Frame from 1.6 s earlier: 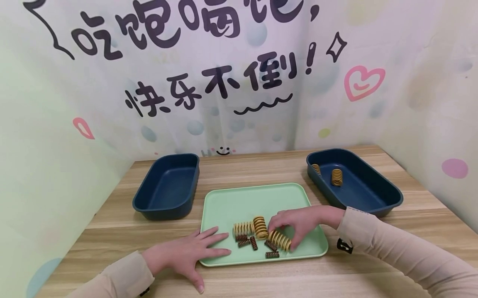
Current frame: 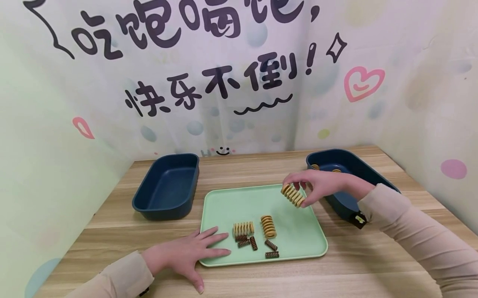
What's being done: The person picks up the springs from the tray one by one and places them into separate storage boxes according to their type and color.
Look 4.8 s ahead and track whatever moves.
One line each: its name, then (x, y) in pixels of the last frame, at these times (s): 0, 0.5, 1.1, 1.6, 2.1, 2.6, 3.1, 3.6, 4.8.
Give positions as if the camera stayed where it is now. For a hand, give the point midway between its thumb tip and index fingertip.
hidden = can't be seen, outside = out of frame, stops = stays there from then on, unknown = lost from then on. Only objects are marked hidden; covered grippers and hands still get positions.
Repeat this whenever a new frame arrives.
large yellow spring: (294, 195) (309, 175) (327, 159) (339, 149) (343, 146) (342, 147) (341, 150) (335, 156) (327, 174)
right hand: (290, 198) (305, 177) (323, 160) (336, 150) (341, 147) (340, 148) (338, 150) (333, 157) (325, 175)

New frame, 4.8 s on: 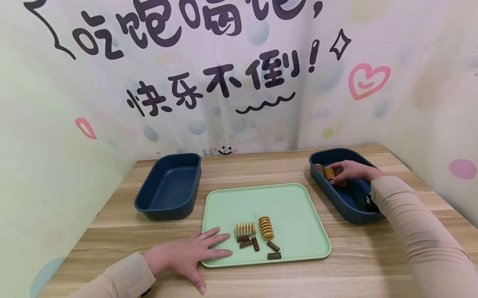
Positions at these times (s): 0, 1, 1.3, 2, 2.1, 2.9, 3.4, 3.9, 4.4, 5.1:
large yellow spring: (245, 229) (245, 229) (245, 229) (245, 229) (245, 229) (245, 229) (245, 229) (245, 229) (246, 221) (245, 218)
right hand: (328, 175) (330, 177) (330, 175) (338, 154) (338, 153) (310, 228) (317, 257) stops

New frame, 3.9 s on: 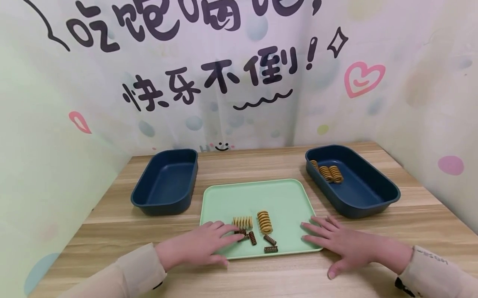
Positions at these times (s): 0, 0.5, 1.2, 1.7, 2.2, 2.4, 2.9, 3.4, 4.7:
small brown spring: (241, 231) (241, 231) (240, 234) (240, 233) (239, 231) (238, 230) (233, 219) (227, 205) (194, 168)
large yellow spring: (243, 223) (244, 216) (244, 211) stops
left hand: (236, 248) (239, 233) (241, 236) (241, 237) (240, 235) (239, 233) (235, 222) (228, 208) (197, 169)

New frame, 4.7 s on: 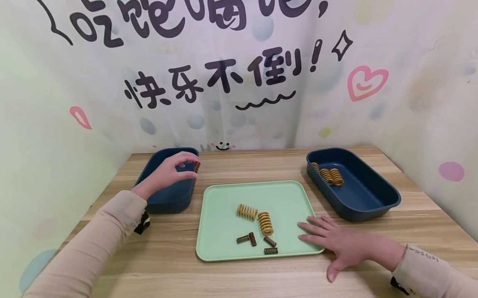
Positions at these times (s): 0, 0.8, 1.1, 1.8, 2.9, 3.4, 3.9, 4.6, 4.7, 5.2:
small brown spring: (196, 167) (185, 151) (181, 146) (176, 151) (171, 138) (176, 162) (176, 179) (175, 184) stops
left hand: (198, 168) (185, 152) (182, 147) (179, 153) (172, 141) (179, 164) (176, 183) (175, 186) (175, 183) (182, 164)

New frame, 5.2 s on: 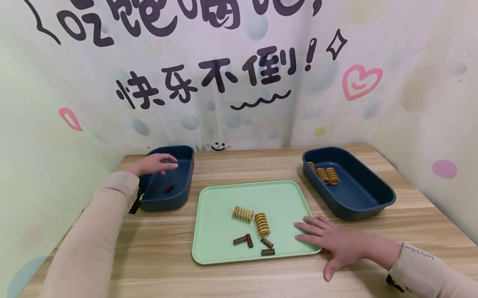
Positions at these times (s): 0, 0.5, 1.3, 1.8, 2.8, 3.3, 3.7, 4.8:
small brown spring: (240, 240) (240, 240) (240, 240) (238, 240) (238, 235) (230, 219) (224, 202) (193, 159)
left hand: (177, 166) (202, 160) (237, 230) (239, 244) (238, 239) (231, 222) (225, 204) (195, 160)

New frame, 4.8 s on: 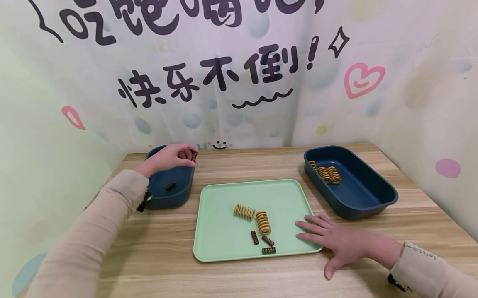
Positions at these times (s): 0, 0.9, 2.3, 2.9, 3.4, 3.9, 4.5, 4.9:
small brown spring: (194, 157) (170, 155) (165, 183) stops
left hand: (196, 158) (173, 157) (164, 185) (178, 166) (210, 173) (238, 211) (251, 236) (252, 240)

